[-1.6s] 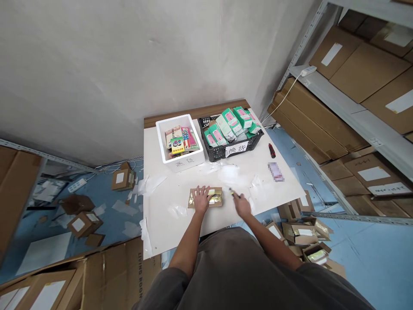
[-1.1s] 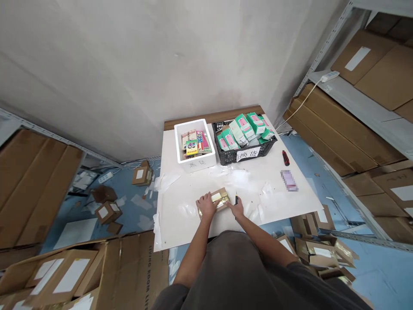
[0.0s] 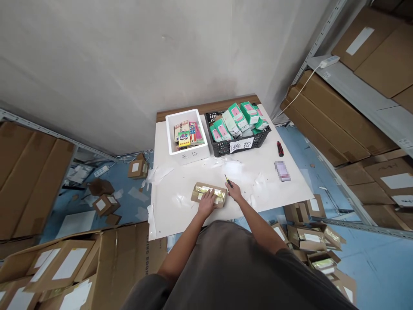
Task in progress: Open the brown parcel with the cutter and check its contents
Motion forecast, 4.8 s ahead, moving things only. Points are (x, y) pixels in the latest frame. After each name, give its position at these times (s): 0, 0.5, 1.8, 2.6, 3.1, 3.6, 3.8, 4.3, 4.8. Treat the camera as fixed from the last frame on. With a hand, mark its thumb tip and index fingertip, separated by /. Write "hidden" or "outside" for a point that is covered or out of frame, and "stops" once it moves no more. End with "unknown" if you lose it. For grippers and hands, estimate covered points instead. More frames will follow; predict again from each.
brown cardboard parcel: (209, 195) (209, 193) (211, 193) (212, 194) (211, 195) (211, 195) (205, 194) (191, 199) (195, 199)
yellow and black cutter: (229, 183) (228, 194) (231, 201) (234, 197) (242, 199) (245, 199) stops
left hand: (215, 207)/(217, 197) (216, 207)/(217, 197) (216, 194)/(215, 182) (219, 195)/(215, 184) (216, 193)/(214, 185) (217, 194)/(214, 185) (207, 192)/(204, 185) (174, 199)/(173, 194) (186, 207)/(186, 197)
right hand: (225, 184)/(225, 185) (227, 195)/(229, 193) (232, 204)/(229, 198) (236, 200)/(233, 193) (244, 194)/(242, 196) unknown

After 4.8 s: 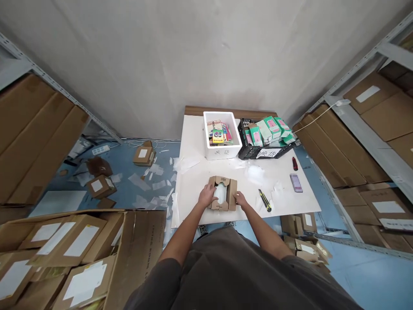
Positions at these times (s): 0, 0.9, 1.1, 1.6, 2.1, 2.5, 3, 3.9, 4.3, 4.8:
brown cardboard parcel: (222, 193) (207, 191) (207, 191) (209, 190) (205, 190) (202, 190) stops
green and white product box: (221, 193) (221, 193) (221, 193) (205, 187) (204, 183) (229, 183) (243, 185) stops
left hand: (217, 198)/(216, 189) (210, 207)/(201, 188) (210, 207)/(200, 187) (210, 208)/(193, 192) unknown

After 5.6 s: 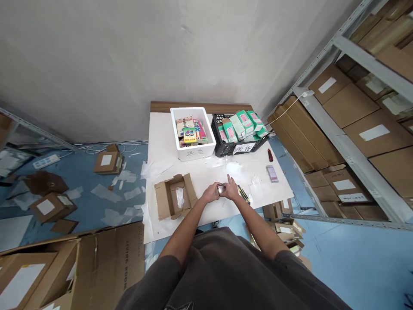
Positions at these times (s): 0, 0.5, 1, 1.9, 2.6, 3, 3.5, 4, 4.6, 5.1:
green and white product box: (221, 189) (221, 193) (228, 197) (228, 197) (228, 197) (228, 197) (228, 197) (228, 197) (228, 197) (222, 191)
pink bottle: (221, 189) (227, 186) (245, 168) (259, 155) (254, 158) (247, 160) (246, 161) (244, 163) (230, 183) (225, 188)
left hand: (218, 198)/(221, 185) (220, 200)/(219, 180) (248, 171)/(239, 150) (265, 162)/(247, 131) (265, 164)/(243, 133) (255, 166)/(235, 134) (254, 167)/(237, 140) (243, 154)/(230, 136) (235, 178)/(227, 166) (225, 186)/(221, 174)
right hand: (220, 195)/(222, 189) (229, 188)/(232, 181) (260, 147)/(256, 147) (260, 175)/(267, 137) (254, 177)/(264, 140) (249, 178)/(253, 143) (244, 177)/(252, 146) (242, 181)/(248, 150) (231, 196)/(232, 175) (222, 195)/(222, 181)

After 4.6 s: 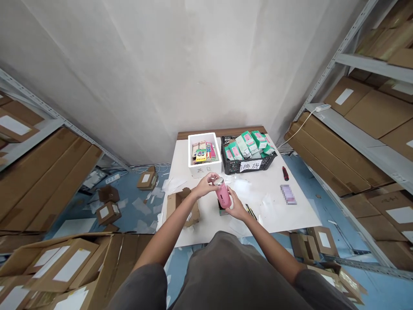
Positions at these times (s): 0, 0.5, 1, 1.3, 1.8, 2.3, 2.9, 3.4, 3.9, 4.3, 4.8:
pink bottle: (222, 194) (219, 199) (220, 198) (222, 200) (225, 207) hidden hidden hidden hidden hidden hidden
left hand: (222, 188)/(218, 178) (218, 197)/(217, 186) (219, 196)/(217, 185) (222, 203)/(221, 189) (227, 215)/(228, 201) (219, 206)/(220, 202) (221, 208)/(221, 203) (219, 201)/(218, 191) (221, 213)/(223, 205) (221, 213)/(223, 206) (221, 215)/(223, 209)
right hand: (226, 208)/(226, 187) (225, 210)/(225, 196) (226, 207)/(226, 199) (228, 208)/(228, 200) (229, 207)/(231, 209) (227, 213)/(225, 205) (228, 214)/(225, 205) (228, 214)/(225, 206) (228, 213)/(228, 205) (227, 212)/(225, 206) (228, 214)/(225, 209)

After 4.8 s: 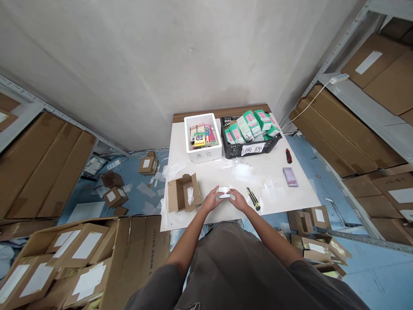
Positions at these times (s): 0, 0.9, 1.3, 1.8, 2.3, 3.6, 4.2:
brown cardboard parcel: (184, 193) (184, 193) (184, 193) (184, 193) (184, 193) (186, 195) (192, 176)
green and white product box: (224, 193) (222, 183) (216, 166) (225, 144) (229, 127) (225, 133) (225, 133)
left hand: (222, 200)/(224, 194) (222, 190)/(217, 184) (214, 175)/(209, 166) (221, 157)/(217, 144) (228, 134)/(223, 131) (184, 215)/(186, 209) (186, 197)/(190, 196)
right hand: (229, 199)/(226, 194) (224, 188)/(226, 179) (220, 174)/(220, 161) (227, 154)/(231, 141) (236, 134)/(235, 125) (194, 214)/(192, 205) (201, 194)/(200, 195)

